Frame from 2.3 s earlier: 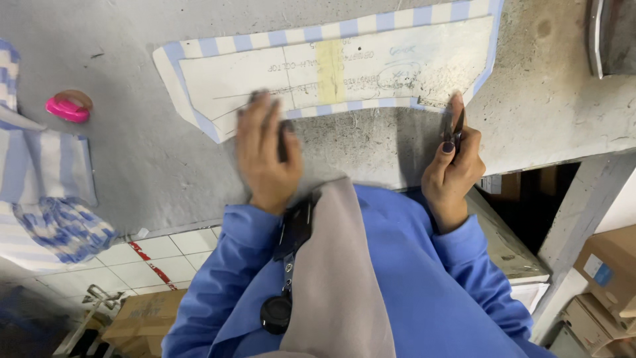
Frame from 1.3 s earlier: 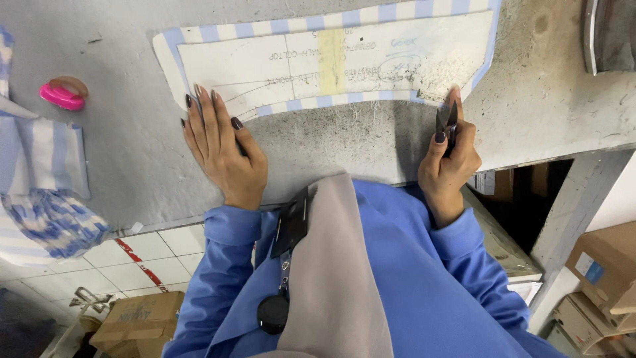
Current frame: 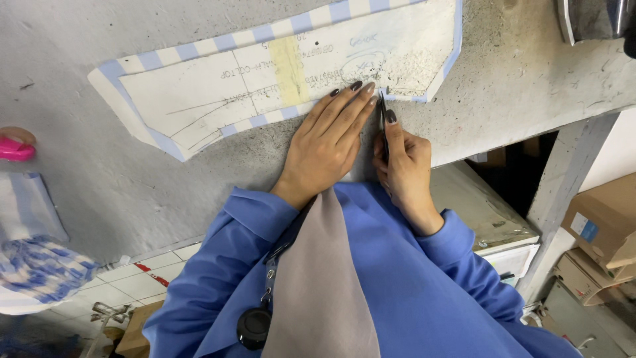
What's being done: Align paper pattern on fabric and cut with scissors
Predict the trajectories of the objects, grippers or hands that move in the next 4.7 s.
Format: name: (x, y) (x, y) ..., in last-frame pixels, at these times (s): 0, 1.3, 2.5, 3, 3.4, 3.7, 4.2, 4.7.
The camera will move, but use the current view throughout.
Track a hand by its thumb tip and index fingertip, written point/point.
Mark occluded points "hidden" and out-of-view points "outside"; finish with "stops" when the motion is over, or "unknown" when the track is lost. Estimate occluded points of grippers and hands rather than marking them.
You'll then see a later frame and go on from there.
black thread snips: (383, 121) (334, 148) (256, 143) (254, 144) (309, 162) (323, 177) stops
metal steam iron: (596, 20) (596, 20) (596, 20) (596, 20) (596, 20) (596, 20) (596, 20) outside
left hand: (360, 125)/(376, 98) (219, 163)/(222, 146) (213, 164)/(210, 141) (215, 165)/(212, 142) (203, 168)/(205, 146) (287, 138)/(295, 119) (338, 121)/(323, 110) (322, 99)/(319, 101)
right hand: (392, 119)/(375, 155) (328, 158)/(315, 176) (241, 148)/(246, 183) (239, 146)/(247, 181) (289, 178)/(296, 174) (343, 164)/(339, 149) (376, 84)/(379, 88) outside

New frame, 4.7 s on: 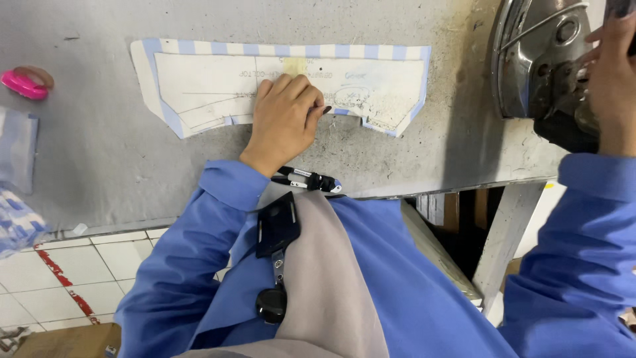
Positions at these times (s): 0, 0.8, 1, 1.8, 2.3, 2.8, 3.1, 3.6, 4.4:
metal steam iron: (552, 70) (400, 141) (391, 130) (431, 109) (355, 127) (372, 110) (361, 134) (318, 115) (299, 110)
left hand: (318, 107)/(316, 107) (319, 106)/(312, 101) (296, 107)/(293, 105) (286, 111)/(269, 107) (258, 102)/(256, 102) (252, 108)/(240, 111) (254, 108)/(231, 98) (221, 129)/(213, 115) (206, 140)/(187, 120)
right hand: (624, 12)/(582, 48) (365, 177)/(396, 157) (361, 168)/(392, 144) (432, 132)/(441, 104) (317, 170)/(350, 149) (349, 141)/(376, 118) (331, 183)/(351, 153) (279, 155)/(305, 128) (242, 152)/(268, 124)

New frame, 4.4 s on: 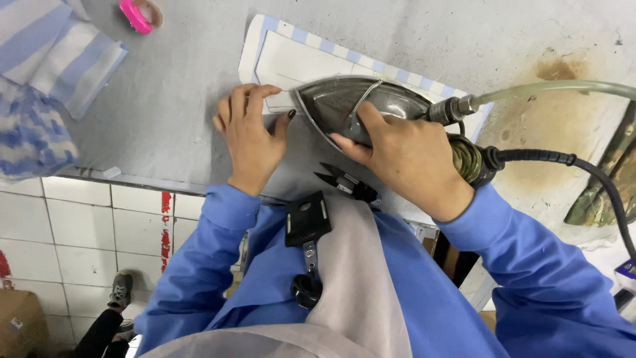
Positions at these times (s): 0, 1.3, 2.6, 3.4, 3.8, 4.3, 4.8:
white paper collar pattern: (348, 70) (381, 89) (333, 173) stops
blue striped fabric collar piece: (55, 50) (55, 50) (16, 10) (384, 162) (359, 136) (387, 91) (386, 106)
metal steam iron: (376, 117) (577, 137) stops
left hand: (285, 117)/(279, 94) (302, 109)/(284, 82) (87, 86)/(44, 81) (276, 141)/(278, 133) (274, 144)/(257, 130) (273, 31)/(264, 25) (306, 15)/outside
right hand: (335, 137)/(371, 119) (428, 104)/(447, 86) (334, 183)/(323, 144) (489, 193)/(473, 189) (436, 159)/(433, 162) (490, 132)/(493, 131) (394, 130)/(385, 118)

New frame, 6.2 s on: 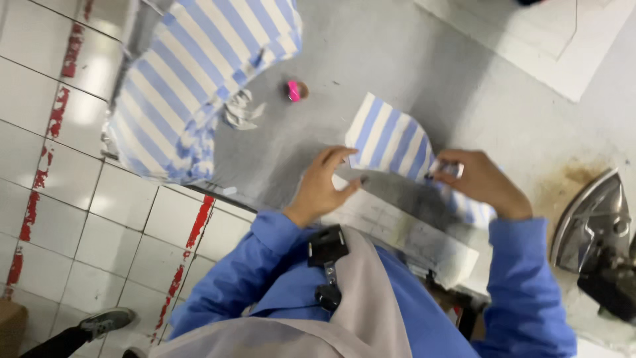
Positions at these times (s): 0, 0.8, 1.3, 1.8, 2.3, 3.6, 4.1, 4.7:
blue striped fabric collar piece: (407, 151) (262, 172) (271, 168) (261, 171) stops
blue striped fabric collar piece: (393, 144) (260, 172) (270, 168) hidden hidden hidden hidden hidden
blue striped fabric collar piece: (189, 75) (189, 75) (189, 75) (189, 75) (215, 86) (285, 49) (260, 114) (440, 175)
left hand: (359, 187)/(357, 153) (241, 171)/(238, 159) (241, 170)/(234, 157) (177, 163)/(158, 153) (141, 158)/(124, 143) (241, 51)/(263, 26) (207, 143)/(248, 71) (384, 149)/(377, 143)
right hand: (428, 182)/(432, 170) (292, 163)/(283, 140) (289, 109)/(288, 94) (224, 116)/(206, 92) (208, 118)/(202, 118) (282, 150)/(261, 133) (297, 230)/(259, 186) (526, 232)/(520, 220)

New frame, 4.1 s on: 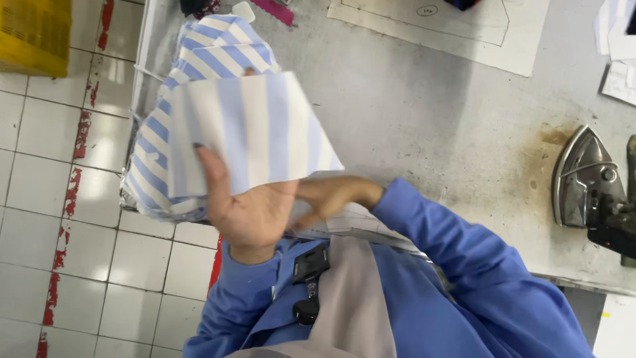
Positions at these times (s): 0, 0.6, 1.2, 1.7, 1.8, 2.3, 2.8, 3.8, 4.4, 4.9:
white paper collar pattern: (363, 221) (363, 221) (363, 221) (363, 221) (363, 221) (363, 221) (363, 221) (434, 226) (423, 224) (423, 224)
blue striped fabric collar piece: (248, 131) (430, 157) (430, 165) (432, 168) (432, 168) (433, 167) (432, 167) (433, 166) (429, 166) (435, 166)
left hand: (206, 150)/(229, 90) (366, 142)/(359, 140) (352, 134)/(352, 132) (360, 131)/(362, 129) (360, 131)/(362, 129) (360, 131)/(360, 128) (395, 165)/(395, 157) (352, 193)/(345, 188) (311, 125)/(308, 117) (368, 139)/(357, 134)
right hand: (302, 228)/(261, 197) (518, 189)/(510, 180) (525, 177)/(524, 183) (498, 193)/(511, 174) (495, 193)/(509, 174) (489, 196)/(512, 178) (470, 213)/(474, 198) (499, 240)/(508, 231) (486, 191)/(518, 179) (468, 201)/(468, 183)

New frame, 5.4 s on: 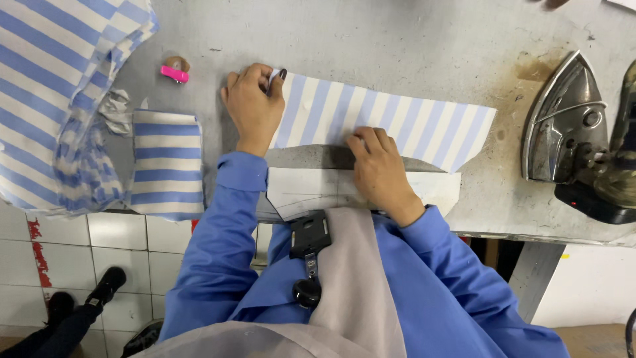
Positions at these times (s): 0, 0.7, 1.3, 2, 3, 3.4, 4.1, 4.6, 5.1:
white paper collar pattern: (350, 189) (350, 189) (350, 189) (350, 189) (350, 189) (350, 189) (356, 194) (390, 122) (381, 120)
left hand: (276, 80)/(274, 81) (272, 87)/(266, 82) (296, 111)/(289, 87) (289, 103)/(270, 72) (261, 101)/(248, 70) (271, 112)/(259, 88) (271, 188)/(263, 185) (285, 109)/(271, 128) (288, 99)/(276, 115)
right hand: (369, 161)/(349, 144) (425, 190)/(414, 164) (441, 173)/(450, 145) (455, 175)/(457, 150) (439, 177)/(423, 156) (360, 162)/(339, 150) (430, 206)/(455, 200) (489, 139)/(503, 142) (474, 140)/(480, 142)

